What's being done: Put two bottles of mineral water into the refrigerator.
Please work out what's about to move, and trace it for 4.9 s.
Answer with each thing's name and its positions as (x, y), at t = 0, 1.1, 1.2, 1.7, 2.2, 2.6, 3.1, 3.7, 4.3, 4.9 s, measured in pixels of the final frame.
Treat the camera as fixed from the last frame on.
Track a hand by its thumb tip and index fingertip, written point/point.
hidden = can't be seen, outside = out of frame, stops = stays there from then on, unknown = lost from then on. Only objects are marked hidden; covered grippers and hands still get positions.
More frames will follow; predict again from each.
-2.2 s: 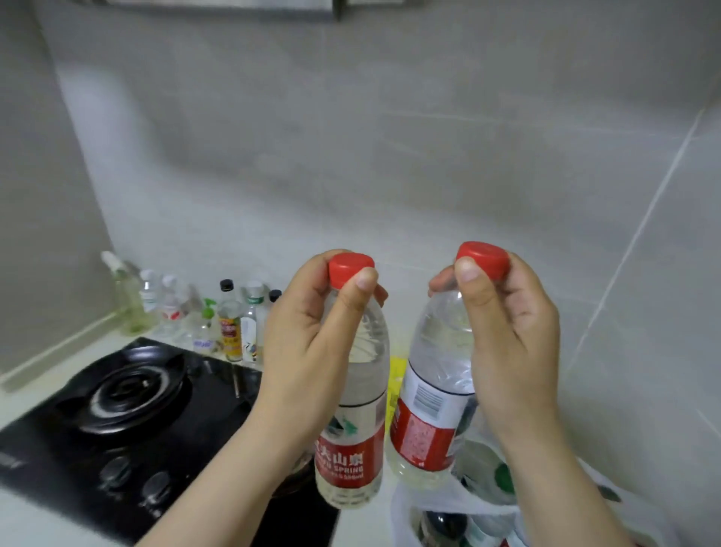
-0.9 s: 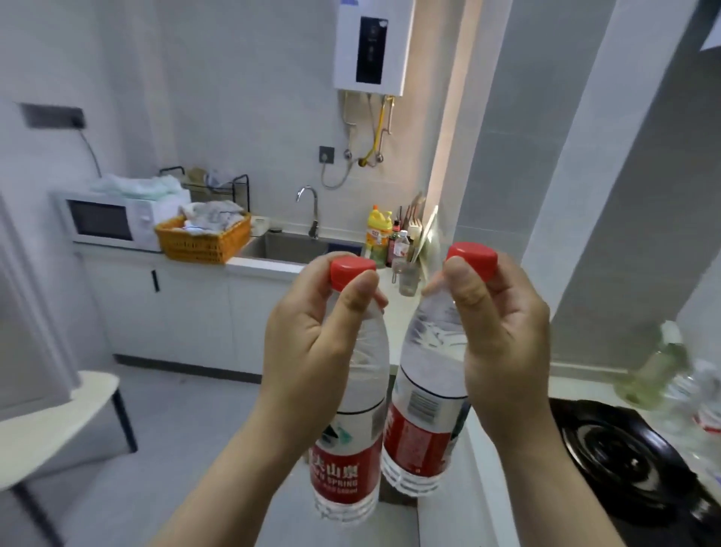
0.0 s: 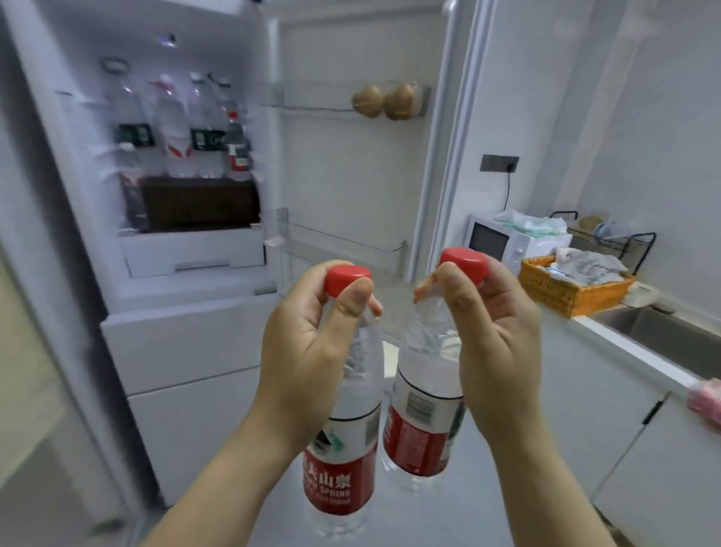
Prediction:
red-capped water bottle: (346, 406) (46, 272) (67, 255) (136, 211) (142, 186) (131, 168) (150, 148) (166, 146) stops
red-capped water bottle: (431, 378) (126, 238) (142, 226) (193, 195) (186, 176) (172, 162) (185, 153) (198, 148) stops
left hand: (365, 276)/(374, 293) (43, 179)/(67, 191) (65, 168)/(84, 180) (132, 150)/(142, 159) (136, 135)/(146, 145) (127, 123)/(136, 132) (145, 104)/(150, 110) (158, 101)/(163, 108) (166, 104)/(168, 109) (169, 118)/(166, 114)
right hand: (449, 271)/(431, 267) (119, 162)/(119, 168) (136, 154)/(134, 159) (188, 142)/(185, 146) (183, 132)/(180, 137) (169, 120)/(168, 123) (180, 113)/(182, 118) (196, 111)/(195, 115) (192, 108)/(194, 114) (191, 148)/(204, 134)

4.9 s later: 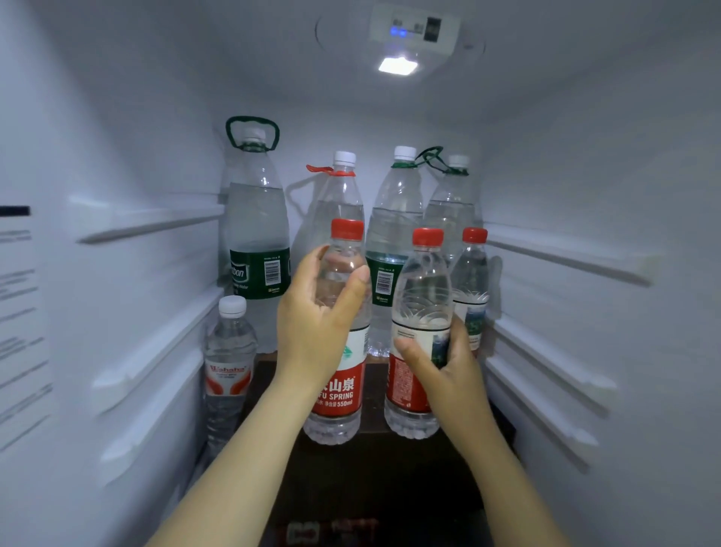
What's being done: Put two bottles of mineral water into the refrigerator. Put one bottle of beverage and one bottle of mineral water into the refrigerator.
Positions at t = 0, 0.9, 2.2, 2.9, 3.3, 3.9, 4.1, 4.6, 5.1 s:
red-capped water bottle: (341, 336) (343, 332) (391, 305) (389, 303) (382, 304) (382, 304) (382, 304) hidden hidden
red-capped water bottle: (420, 334) (416, 310) (422, 303) (423, 303) (425, 309) (425, 309) (425, 309) (425, 309) hidden
left hand: (367, 266)/(360, 252) (366, 268)/(359, 250) (407, 258)/(385, 243) (411, 285)/(366, 257) (408, 369)/(392, 313) outside/(488, 527) outside unknown
right hand: (394, 339)/(427, 293) (394, 355)/(437, 314) (412, 348)/(441, 340) (418, 349)/(438, 343) (453, 403)/(469, 365) outside outside unknown

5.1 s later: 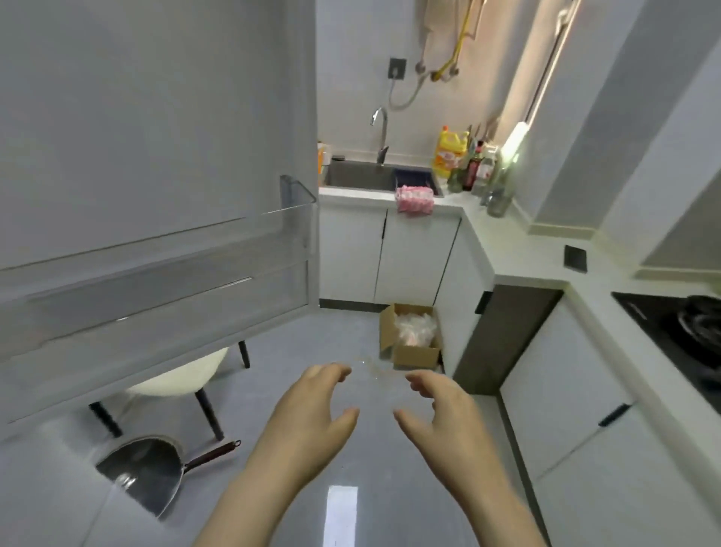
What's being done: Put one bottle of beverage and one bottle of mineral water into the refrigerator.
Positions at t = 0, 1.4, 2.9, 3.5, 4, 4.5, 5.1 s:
left hand: (358, 395)/(355, 356) outside outside outside outside outside outside

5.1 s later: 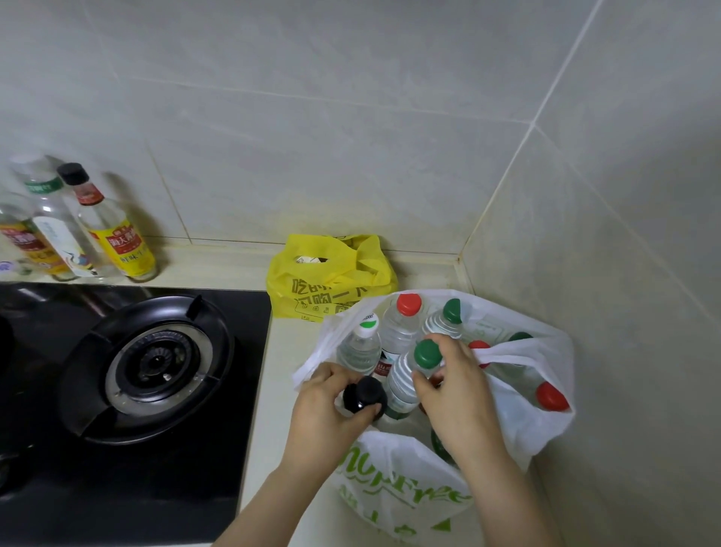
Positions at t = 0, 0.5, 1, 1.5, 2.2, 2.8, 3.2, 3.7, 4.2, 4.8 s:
dark beverage bottle with black cap: (364, 400) (359, 400) (350, 365) (246, 244) hidden hidden hidden hidden hidden hidden
green-capped water bottle: (407, 383) (410, 391) (435, 343) (450, 279) hidden hidden hidden hidden hidden hidden
left hand: (378, 409)/(371, 387) (378, 401)/(365, 388) (376, 317)/(352, 299) (259, 87)/(234, 91) unknown
right hand: (413, 371)/(422, 334) (416, 377)/(420, 355) (456, 303)/(479, 276) (520, 42)/outside unknown

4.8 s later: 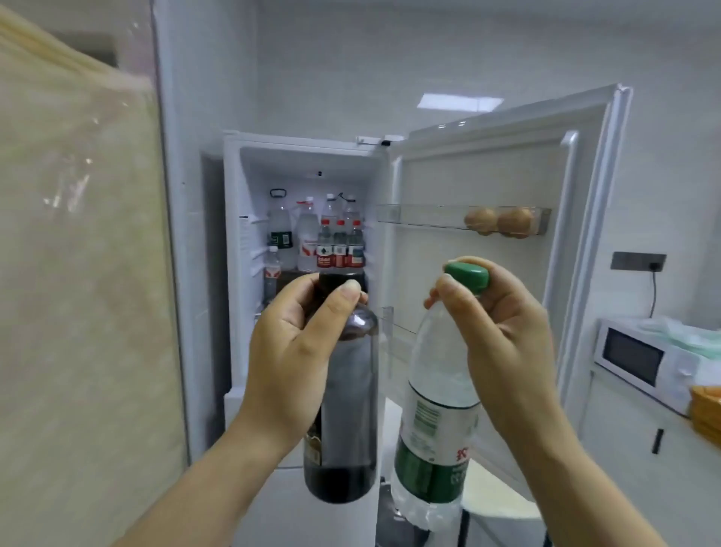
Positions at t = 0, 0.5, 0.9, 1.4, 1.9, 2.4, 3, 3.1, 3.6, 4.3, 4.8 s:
dark beverage bottle with black cap: (342, 391) (189, 356) (222, 327) (276, 292) (272, 273) (264, 264) (273, 258) (272, 260) (272, 271) stops
green-capped water bottle: (439, 403) (244, 363) (268, 325) (315, 286) (303, 268) (293, 258) (301, 248) stops
left hand: (352, 289)/(365, 292) (195, 267)/(215, 275) (229, 264)/(242, 268) (279, 248)/(285, 250) (275, 238)/(281, 240) (267, 234)/(271, 235) (274, 236)/(276, 235) (274, 239)/(276, 238) (273, 256)/(275, 254) (273, 269)/(273, 265) (273, 270)/(273, 265)
right hand: (441, 280)/(434, 280) (269, 266)/(267, 266) (285, 261)/(281, 261) (318, 243)/(317, 244) (309, 234)/(308, 235) (299, 228)/(299, 227) (301, 220)/(301, 220) (300, 222)/(300, 222) (298, 219)/(298, 219) (294, 238)/(307, 225) (296, 257)/(306, 249)

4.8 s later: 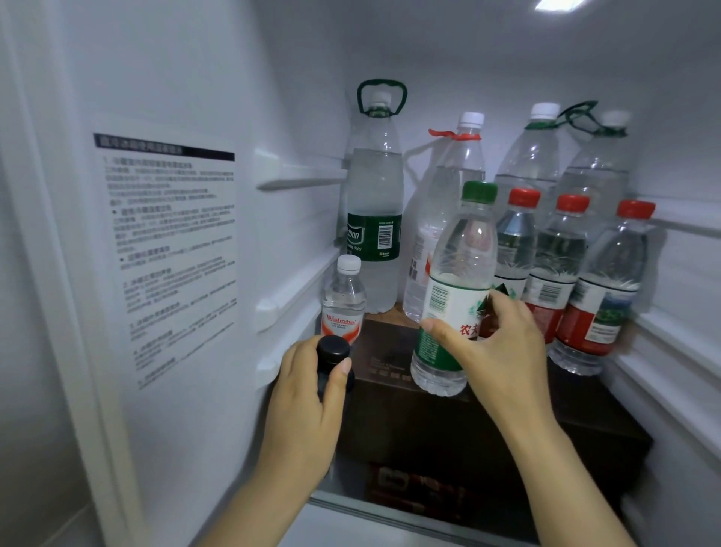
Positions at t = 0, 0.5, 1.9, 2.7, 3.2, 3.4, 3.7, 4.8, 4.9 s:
dark beverage bottle with black cap: (335, 386) (335, 384) (317, 416) (315, 390) (326, 370) (325, 371) (318, 376) hidden hidden
green-capped water bottle: (456, 293) (453, 274) (448, 268) (448, 268) (448, 268) (448, 268) (448, 268) hidden hidden
left hand: (344, 361)/(344, 341) (347, 360)/(345, 342) (329, 455)/(301, 386) (336, 436)/(333, 409) (349, 412)/(333, 384) (338, 412)/(330, 381) (338, 430)/(334, 387) unknown
right hand: (427, 322)/(462, 288) (434, 301)/(479, 288) (321, 363)/(312, 336) (322, 341)/(309, 317) (329, 323)/(321, 298) (342, 321)/(338, 291) (399, 361)/(396, 332) unknown

